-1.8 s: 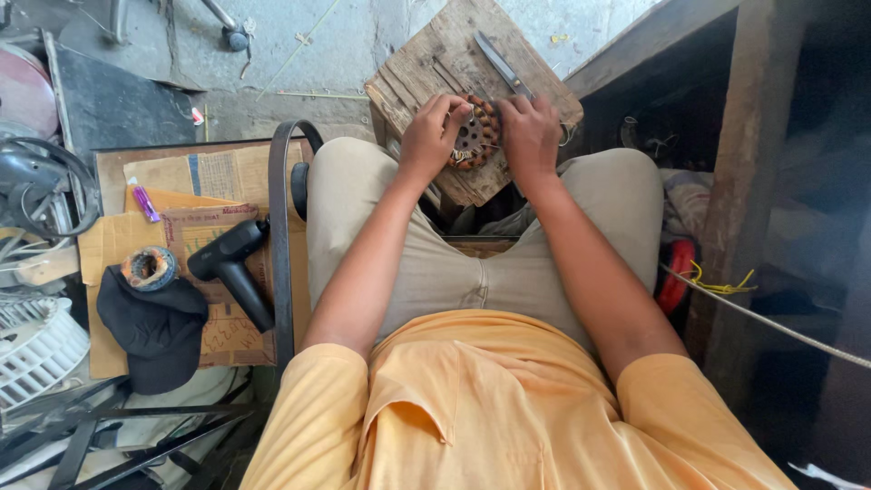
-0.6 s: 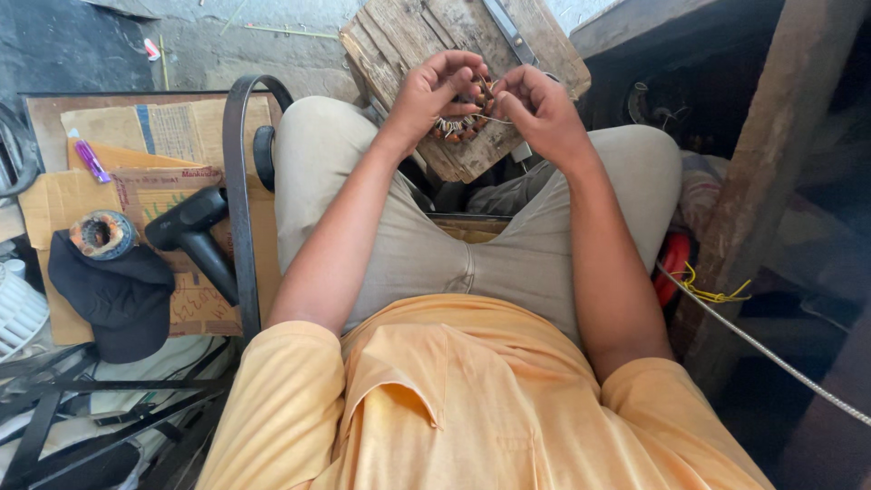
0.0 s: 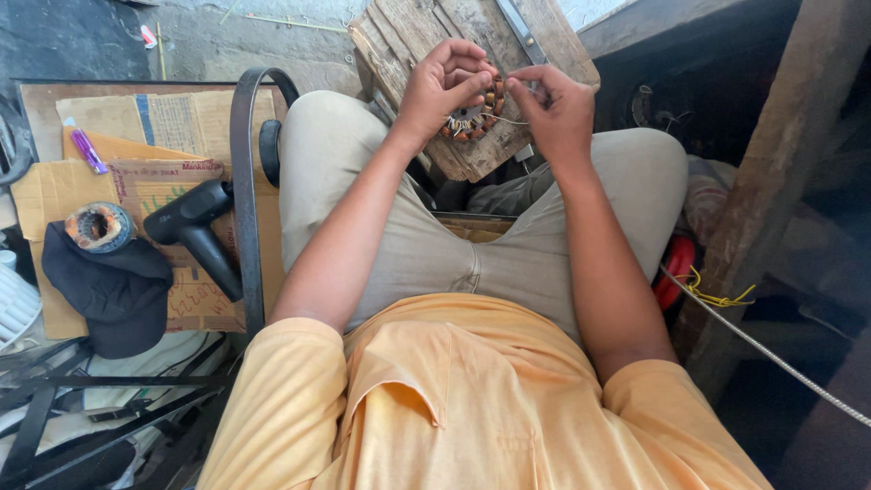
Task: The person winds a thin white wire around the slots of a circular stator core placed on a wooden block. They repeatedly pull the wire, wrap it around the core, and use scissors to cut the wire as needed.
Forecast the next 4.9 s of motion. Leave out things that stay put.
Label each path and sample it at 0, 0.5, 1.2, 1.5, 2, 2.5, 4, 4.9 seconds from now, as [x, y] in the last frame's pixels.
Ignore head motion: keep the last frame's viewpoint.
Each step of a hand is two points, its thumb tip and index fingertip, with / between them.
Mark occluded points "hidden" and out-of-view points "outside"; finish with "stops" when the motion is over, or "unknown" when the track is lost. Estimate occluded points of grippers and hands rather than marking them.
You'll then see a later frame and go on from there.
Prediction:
thin white wire: [504, 118] [504, 120] [511, 109] [509, 109] [496, 109] [506, 118] [499, 118] [482, 122]
left hand: [485, 75]/[481, 55] [475, 59]/[469, 54] [476, 63]/[469, 67] [479, 65]/[473, 66] [486, 65]/[480, 69] [481, 62]/[478, 67] [484, 71]/[478, 56] [484, 88]/[474, 78]
right hand: [510, 80]/[516, 73] [510, 81]/[519, 77] [519, 85]/[510, 64] [495, 116]/[499, 65] [497, 95]/[501, 90] [506, 85]/[513, 83] [501, 86]/[511, 93] [489, 117]/[493, 115]

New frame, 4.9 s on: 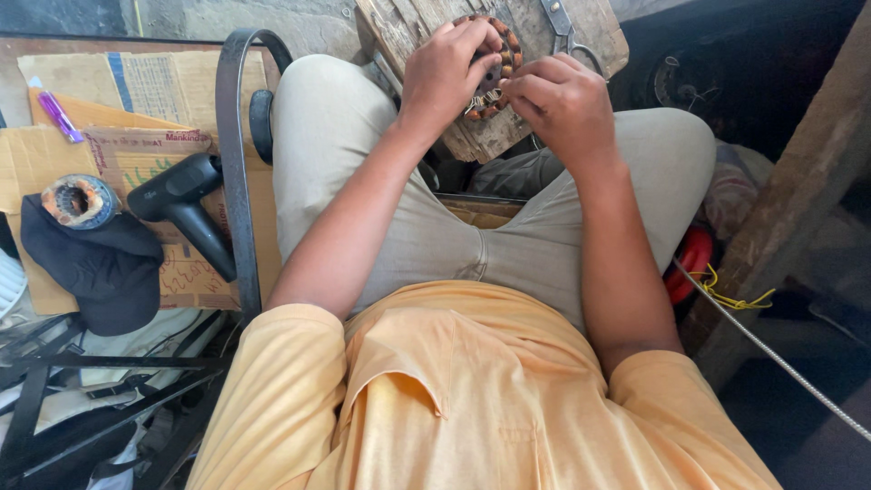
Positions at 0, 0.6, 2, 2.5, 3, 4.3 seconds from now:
thin white wire: [495, 98] [509, 93] [404, 55] [383, 44] [572, 80] [534, 92]
right hand: [504, 93]/[510, 92] [522, 65]/[531, 63] [519, 92]/[521, 83] [499, 102]/[506, 79] [630, 102]/[645, 76] [548, 63]/[561, 60]

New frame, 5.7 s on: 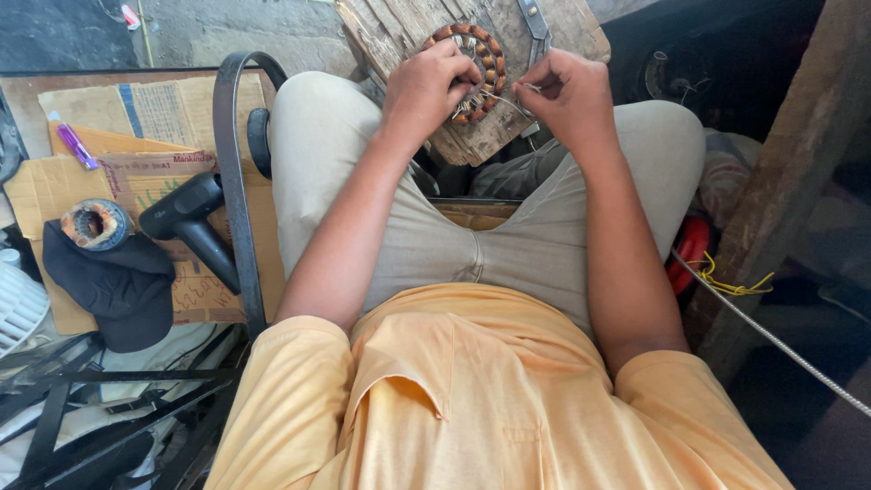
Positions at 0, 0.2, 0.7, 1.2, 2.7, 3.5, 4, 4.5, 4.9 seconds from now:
thin white wire: [506, 99] [501, 97] [460, 69] [372, 61] [497, 75] [516, 71] [505, 71] [520, 89] [523, 86]
left hand: [475, 88]/[474, 80] [474, 89]/[469, 80] outside [51, 47]/[50, 30] [490, 42]/[483, 41] [479, 34]/[474, 33] [483, 43]/[472, 37] [486, 78]/[480, 57] [487, 82]/[489, 65]
right hand: [516, 87]/[530, 84] [511, 101]/[527, 94] [515, 100]/[522, 88] [499, 93]/[504, 82] [524, 65]/[539, 19] [518, 55]/[521, 39] [517, 61]/[522, 49] [535, 52]/[544, 47] [537, 57]/[546, 49]

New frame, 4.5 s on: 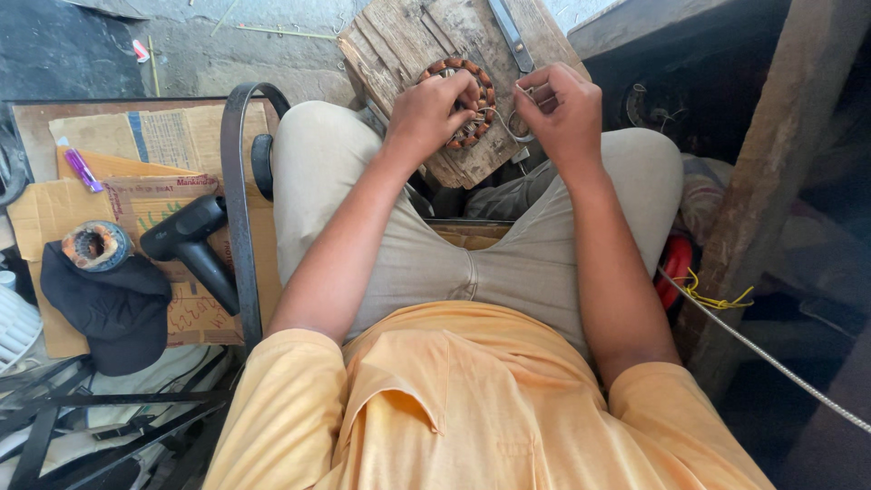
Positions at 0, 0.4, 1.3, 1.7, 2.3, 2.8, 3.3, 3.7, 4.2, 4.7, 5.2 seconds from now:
right hand: [517, 91]/[525, 86] [518, 94]/[526, 88] [495, 113]/[497, 97] [517, 97]/[520, 84] [496, 96]/[497, 79] [493, 95]/[491, 88] [503, 90]/[500, 85] [494, 94]/[495, 90] [495, 97]/[497, 91] [492, 105]/[489, 95] [498, 108]/[496, 97]

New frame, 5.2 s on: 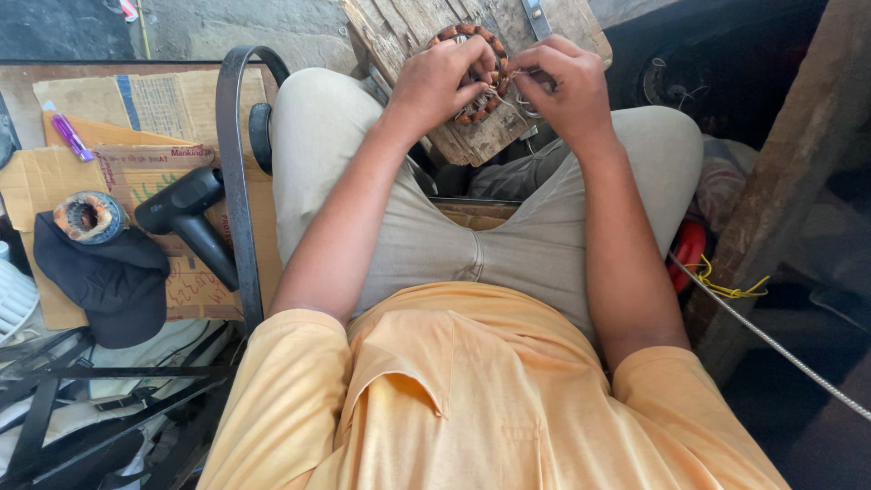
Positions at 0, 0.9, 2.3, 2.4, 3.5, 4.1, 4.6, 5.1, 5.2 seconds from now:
thin white wire: [508, 99] [503, 99] [497, 93] [498, 93] [454, 64] [387, 46] [364, 60] [486, 102] [398, 103]
left hand: [486, 83]/[484, 65] [485, 83]/[479, 67] [479, 84]/[475, 70] [479, 85]/[474, 71] outside outside [30, 15]/[47, 9] [455, 102]/[463, 84] [498, 110]/[502, 89]
right hand: [514, 76]/[513, 63] [515, 89]/[517, 81] [510, 90]/[515, 83] [509, 89]/[517, 84] [528, 72]/[526, 66] [516, 87]/[516, 78] [518, 93]/[519, 80] [522, 102]/[522, 93] [521, 103]/[521, 94]

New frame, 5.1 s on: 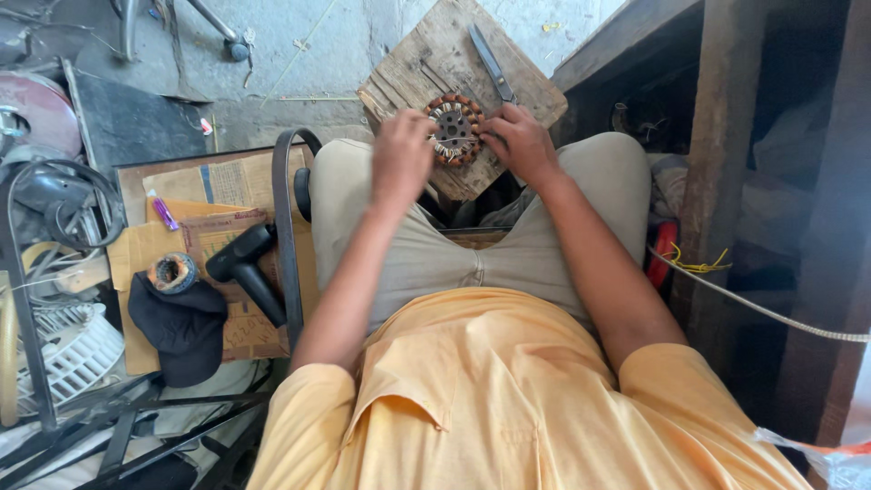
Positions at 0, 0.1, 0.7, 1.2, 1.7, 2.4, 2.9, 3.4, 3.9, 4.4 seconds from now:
thin white wire: [455, 139] [387, 147] [394, 144] [395, 140] [395, 141] [393, 141] [388, 140] [391, 141] [463, 145] [473, 117]
left hand: [429, 141]/[433, 126] [467, 146]/[467, 129] [464, 138]/[467, 128] [459, 137]/[467, 128] [466, 141]/[469, 131] [463, 139]/[461, 134] [460, 138]/[459, 135] [460, 137]/[459, 134] [451, 147]/[446, 140] [437, 116]/[432, 109]
right hand: [484, 137]/[482, 130] [484, 138]/[483, 131] [490, 137]/[484, 133] [489, 140]/[485, 136] [497, 149]/[480, 138] [490, 144]/[484, 141] [489, 144]/[483, 141] [480, 147]/[486, 139] [470, 151]/[467, 126] [507, 121]/[508, 123]

